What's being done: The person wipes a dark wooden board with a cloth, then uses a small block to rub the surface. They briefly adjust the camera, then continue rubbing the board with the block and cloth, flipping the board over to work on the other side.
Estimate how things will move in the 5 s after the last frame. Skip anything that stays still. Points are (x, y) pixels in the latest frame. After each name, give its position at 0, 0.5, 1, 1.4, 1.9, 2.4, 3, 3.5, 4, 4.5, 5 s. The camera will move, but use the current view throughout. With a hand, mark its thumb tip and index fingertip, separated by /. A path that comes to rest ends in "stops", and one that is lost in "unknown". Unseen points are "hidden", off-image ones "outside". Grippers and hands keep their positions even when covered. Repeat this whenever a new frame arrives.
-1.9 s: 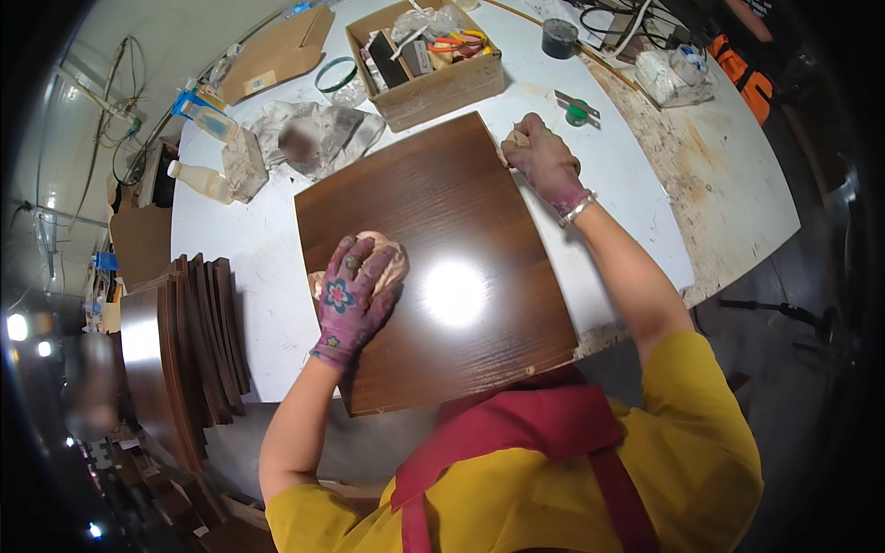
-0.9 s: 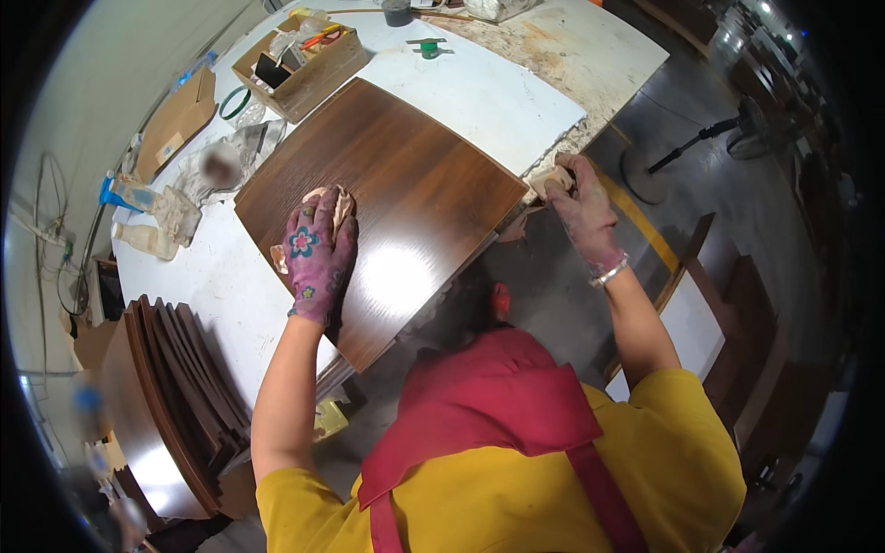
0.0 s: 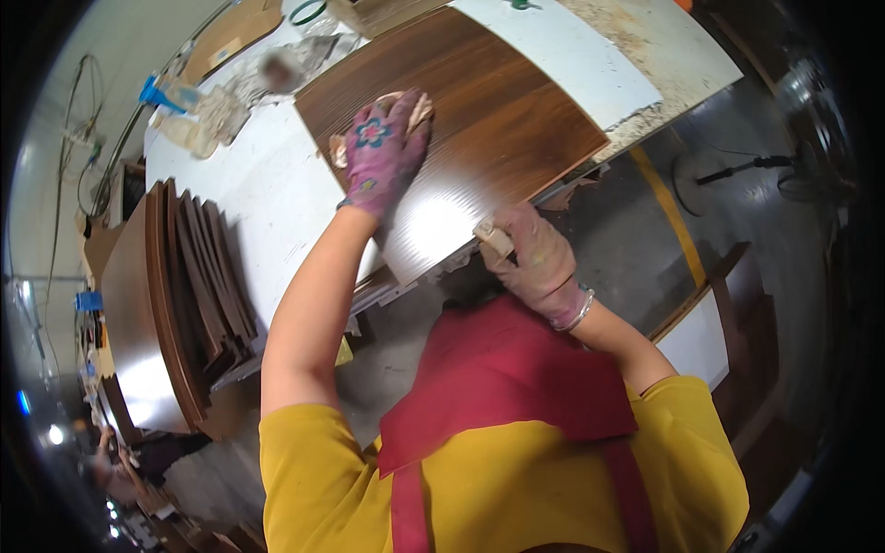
dark wooden board: (445, 135) (461, 128) (429, 122) (427, 110) (416, 107) (405, 104) (407, 125) (402, 117) (435, 112) (428, 118) (421, 117)
crumpled peach cloth: (394, 122) (398, 119) (377, 109) (422, 98) (431, 106) (438, 112) (442, 136) (442, 130) (333, 73) (283, 95) (240, 147)
small sanding block: (494, 238) (436, 286) (506, 245) (596, 126) (358, 218) (364, 268) (305, 146) (289, 56) (455, 52) (426, 59) (419, 57)
left hand: (423, 126)/(413, 93) (421, 124)/(415, 92) (397, 108)/(387, 83) (450, 109)/(444, 70) (477, 118)/(454, 95) (479, 136)/(462, 116) (481, 134)/(468, 100) (481, 137)/(465, 103) (351, 72)/(338, 58) (290, 95)/(279, 89) (260, 136)/(253, 132)
right hand: (484, 242)/(494, 223) (427, 294)/(427, 261) (506, 253)/(511, 225) (601, 121)/(594, 108) (366, 217)/(329, 221) (373, 256)/(354, 274) (304, 137)/(291, 154) (286, 57)/(276, 56) (461, 42)/(445, 40) (427, 54)/(423, 45) (421, 52)/(416, 45)

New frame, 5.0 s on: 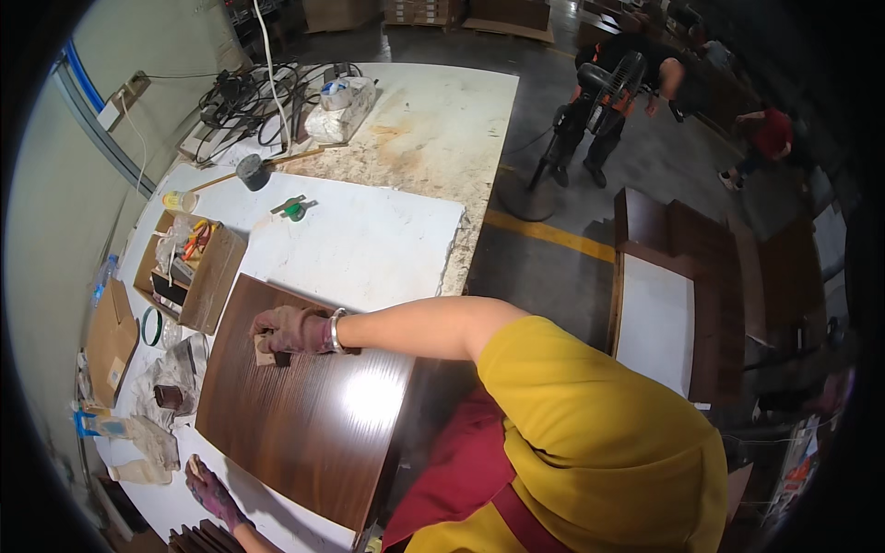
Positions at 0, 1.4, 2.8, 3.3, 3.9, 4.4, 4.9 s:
dark wooden board: (304, 401) (296, 410) (306, 415) (308, 415) (325, 393) stops
crumpled peach cloth: (194, 470) (230, 441) (367, 511) (371, 506) (452, 368) (343, 426) (218, 459)
small sanding block: (265, 348) (276, 327) (275, 334) (274, 340) (273, 360) (440, 205) (509, 243)
left hand: (202, 456)/(193, 451) (230, 440)/(218, 434) (368, 510)/(347, 512) (378, 501)/(356, 502) (469, 374)/(442, 361) (316, 415)/(299, 395) (187, 442)/(182, 423)
right hand: (264, 347)/(257, 335) (274, 318)/(266, 312) (268, 326)/(260, 325) (269, 331)/(260, 330) (275, 357)/(270, 353) (436, 189)/(439, 214) (517, 224)/(506, 227)

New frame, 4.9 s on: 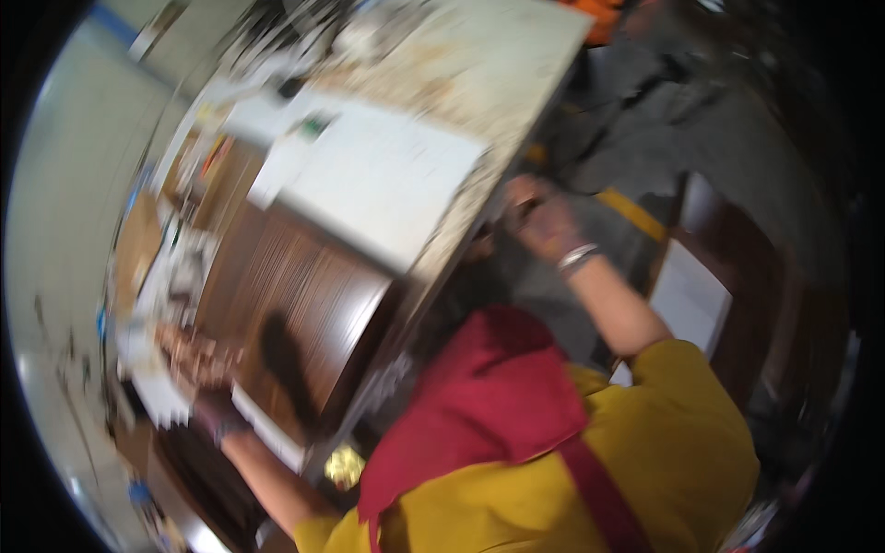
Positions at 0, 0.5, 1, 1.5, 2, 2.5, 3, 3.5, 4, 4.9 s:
dark wooden board: (290, 318) (290, 318) (273, 292) (270, 281) (273, 282) (276, 300) (271, 292) (269, 300) (269, 300) (289, 311)
crumpled peach cloth: (201, 355) (352, 304) (374, 242) (352, 212) (251, 171) (257, 188) (240, 182) (260, 205) (259, 207) (266, 202)
small sanding block: (521, 200) (460, 277) (359, 338) (330, 328) (330, 316) (325, 316) (322, 313) (320, 310) (323, 307) (328, 306)
left hand: (176, 339)/(177, 321) (358, 315)/(358, 283) (414, 265)/(421, 240) (382, 224)/(385, 208) (275, 158)/(265, 150) (271, 184)/(260, 172) (249, 175)/(241, 169) (280, 199)/(271, 189) stops
right hand: (536, 181)/(523, 182) (476, 253)/(437, 258) (362, 328)/(343, 325) (327, 316)/(321, 319) (334, 307)/(322, 301) (324, 299)/(318, 301) (324, 302)/(316, 298) (320, 297)/(317, 299) (328, 294)/(320, 291) (328, 294)/(313, 291)

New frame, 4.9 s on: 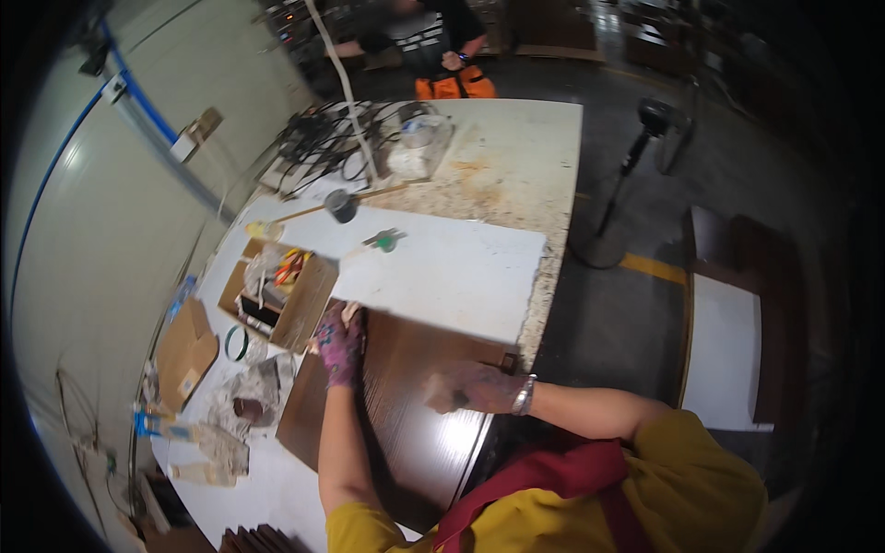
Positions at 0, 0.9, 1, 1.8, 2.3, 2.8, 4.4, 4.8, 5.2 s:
dark wooden board: (401, 408) (397, 391) stops
crumpled peach cloth: (346, 318) (351, 395) (365, 402) (354, 399) (351, 402) (351, 405) (348, 381) (490, 334) (567, 326)
small sanding block: (442, 394) (598, 318) (587, 323) (615, 254) (596, 284) (578, 295) (535, 274) (557, 282) (569, 247)
left hand: (358, 313)/(345, 303) (358, 390)/(342, 384) (370, 399)/(351, 391) (372, 389)/(350, 388) (367, 392)/(347, 387) (366, 395)/(346, 392) (354, 376)/(337, 371) (513, 327)/(501, 308) (583, 324)/(567, 304)
right hand: (443, 383)/(424, 385) (600, 302)/(593, 309) (595, 311)/(578, 314) (621, 243)/(613, 244) (599, 270)/(595, 275) (583, 287)/(574, 290) (539, 264)/(523, 270) (559, 269)/(543, 275) (578, 238)/(552, 238)

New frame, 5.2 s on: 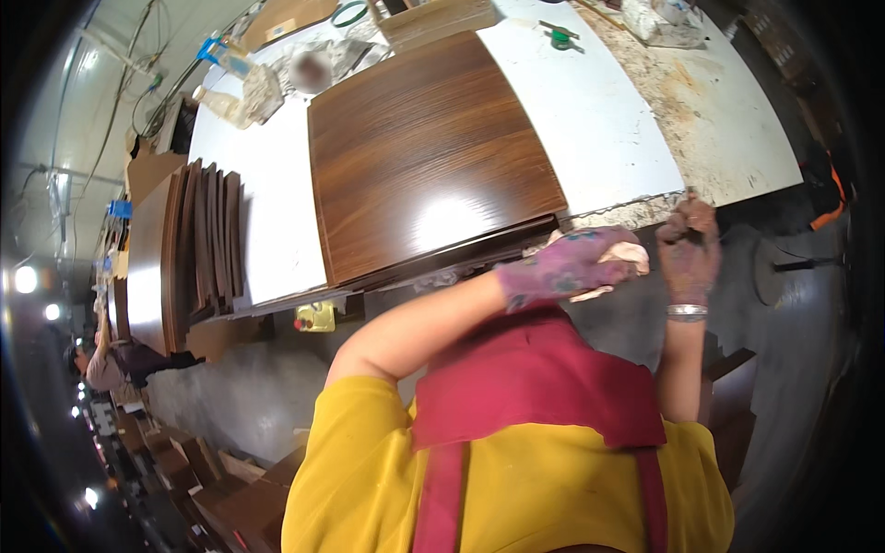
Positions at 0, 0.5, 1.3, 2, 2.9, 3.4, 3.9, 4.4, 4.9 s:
dark wooden board: (429, 155) (417, 147) (434, 118) (369, 55) (409, 151) (414, 159) stops
crumpled peach cloth: (615, 263) (320, 157) (218, 141) (96, 137) (452, 161) (349, 107) (377, 129) (268, 310) (392, 243)
small sanding block: (691, 217) (514, 212) (437, 141) (630, 197) (531, 191) (539, 140) (531, 74) (551, 108) (507, 64)
left hand: (627, 280)/(637, 249) (328, 140)/(328, 145) (386, 21)/(386, 21) (191, 117)/(195, 96) (469, 177)/(468, 140) (356, 111)/(351, 92) (402, 143)/(408, 121) (302, 303)/(287, 272) (443, 263)/(437, 215)
right hand: (705, 223)/(689, 193) (530, 203)/(513, 185) (437, 142)/(440, 126) (653, 188)/(634, 174) (555, 175)/(529, 166) (558, 124)/(548, 120) (543, 63)/(540, 64) (566, 92)/(553, 88) (508, 59)/(508, 50)

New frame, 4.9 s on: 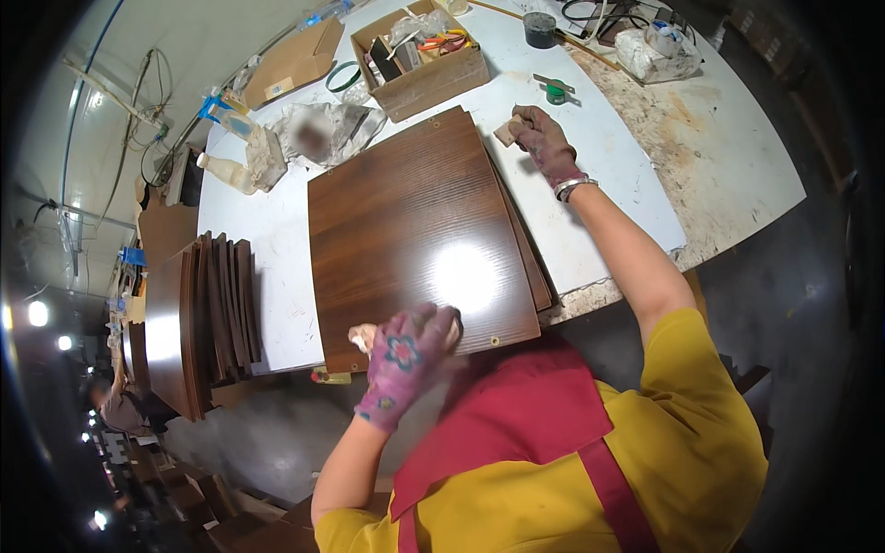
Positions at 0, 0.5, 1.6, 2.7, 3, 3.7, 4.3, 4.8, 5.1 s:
crumpled peach cloth: (401, 336) (414, 326) (402, 270) (404, 266) (405, 268) (465, 183) (404, 88) (229, 273) (292, 284)
small sanding block: (509, 131) (481, 98) (485, 142) (586, 309) (571, 246) (480, 288) (498, 289) (549, 222) (567, 215)
left hand: (451, 352)/(443, 309) (472, 338)/(485, 320) (417, 280)/(410, 249) (419, 275)/(414, 239) (428, 275)/(421, 241) (510, 210)/(519, 181) (409, 84)/(407, 79) (215, 258)/(225, 251) (317, 306)/(289, 278)
right hand: (510, 127)/(509, 114) (481, 97)/(481, 85) (489, 140)/(480, 129) (594, 302)/(585, 279) (577, 247)/(576, 221) (483, 287)/(481, 263) (508, 295)/(501, 266) (560, 217)/(544, 202) (583, 207)/(566, 187)

